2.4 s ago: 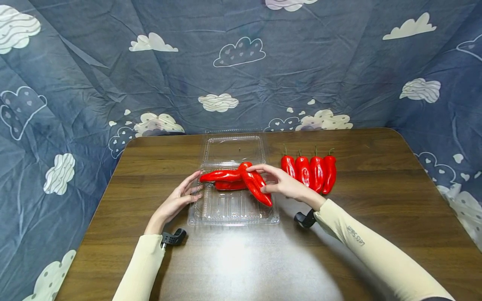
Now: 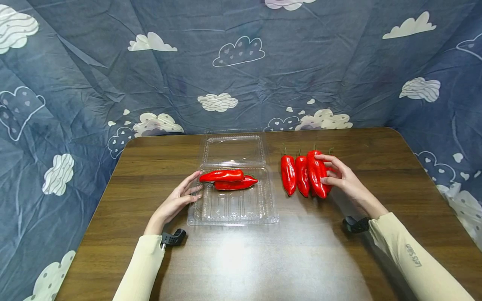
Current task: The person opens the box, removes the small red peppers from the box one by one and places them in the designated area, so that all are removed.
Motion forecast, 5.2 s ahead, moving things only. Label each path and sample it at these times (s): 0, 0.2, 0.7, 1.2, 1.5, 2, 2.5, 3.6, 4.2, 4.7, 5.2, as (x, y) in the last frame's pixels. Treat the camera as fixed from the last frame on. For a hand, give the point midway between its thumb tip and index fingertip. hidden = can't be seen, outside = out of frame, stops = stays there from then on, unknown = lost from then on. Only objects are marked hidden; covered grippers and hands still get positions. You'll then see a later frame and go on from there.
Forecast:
red pepper: (317, 174) (322, 171) (334, 169) (343, 170) (346, 172) (345, 174) stops
right hand: (323, 167) (329, 165) (340, 162) (349, 162) (352, 164) (350, 167) (348, 166) (357, 162) (340, 161) (320, 165) (299, 169)

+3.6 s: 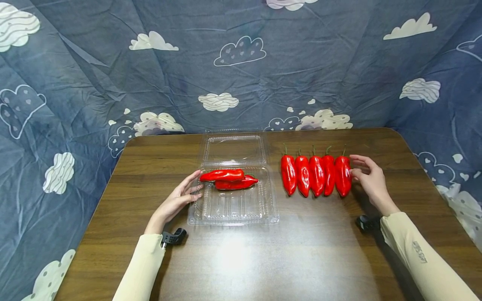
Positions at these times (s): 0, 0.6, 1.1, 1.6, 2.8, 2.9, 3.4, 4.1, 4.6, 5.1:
right hand: (357, 162) (341, 161) (320, 165) (300, 169) (256, 178) (254, 178) (250, 177) stops

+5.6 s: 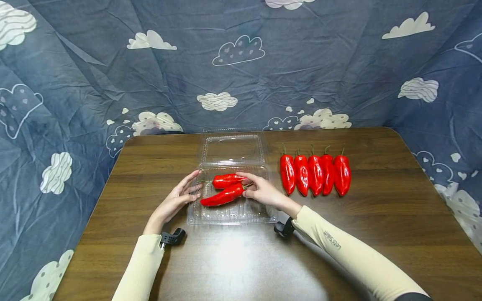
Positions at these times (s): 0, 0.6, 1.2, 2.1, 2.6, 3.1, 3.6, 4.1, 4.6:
red pepper: (224, 196) (222, 210) (223, 204) (242, 193) (253, 186) (268, 181) (279, 178) (288, 173) (302, 173)
right hand: (247, 184) (244, 203) (242, 194) (256, 176) (266, 166) (279, 158) (290, 155) (297, 154) (309, 152)

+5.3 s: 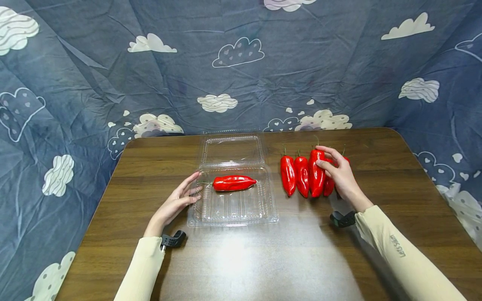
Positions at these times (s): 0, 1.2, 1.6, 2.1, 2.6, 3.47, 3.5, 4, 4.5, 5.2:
red pepper: (317, 172) (348, 169) (357, 169) (358, 173) stops
right hand: (322, 153) (353, 150) (362, 150) (364, 154) (362, 156) (363, 158) (363, 158) (366, 159) (367, 159) (354, 153)

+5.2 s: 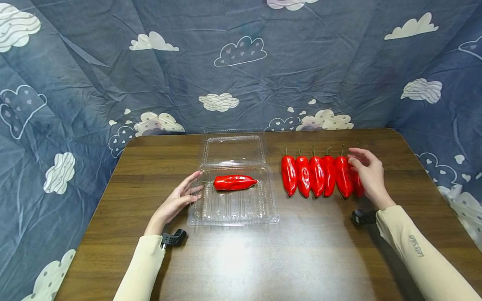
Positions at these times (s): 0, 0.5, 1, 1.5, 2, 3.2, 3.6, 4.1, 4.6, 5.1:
right hand: (356, 153) (325, 156) (305, 159) (287, 162) (273, 166) (248, 172) (242, 173) (238, 178) (239, 182) (239, 191)

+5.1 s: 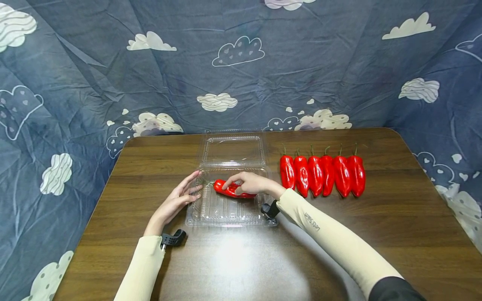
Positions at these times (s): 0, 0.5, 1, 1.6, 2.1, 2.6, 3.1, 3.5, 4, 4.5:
red pepper: (233, 191) (234, 196) (233, 200) (232, 201) (237, 196) (244, 191) (254, 184) (265, 181) (279, 179) (288, 178)
right hand: (238, 191) (236, 195) (236, 196) (236, 197) (241, 192) (247, 184) (258, 178) (270, 174) (284, 172) (293, 170)

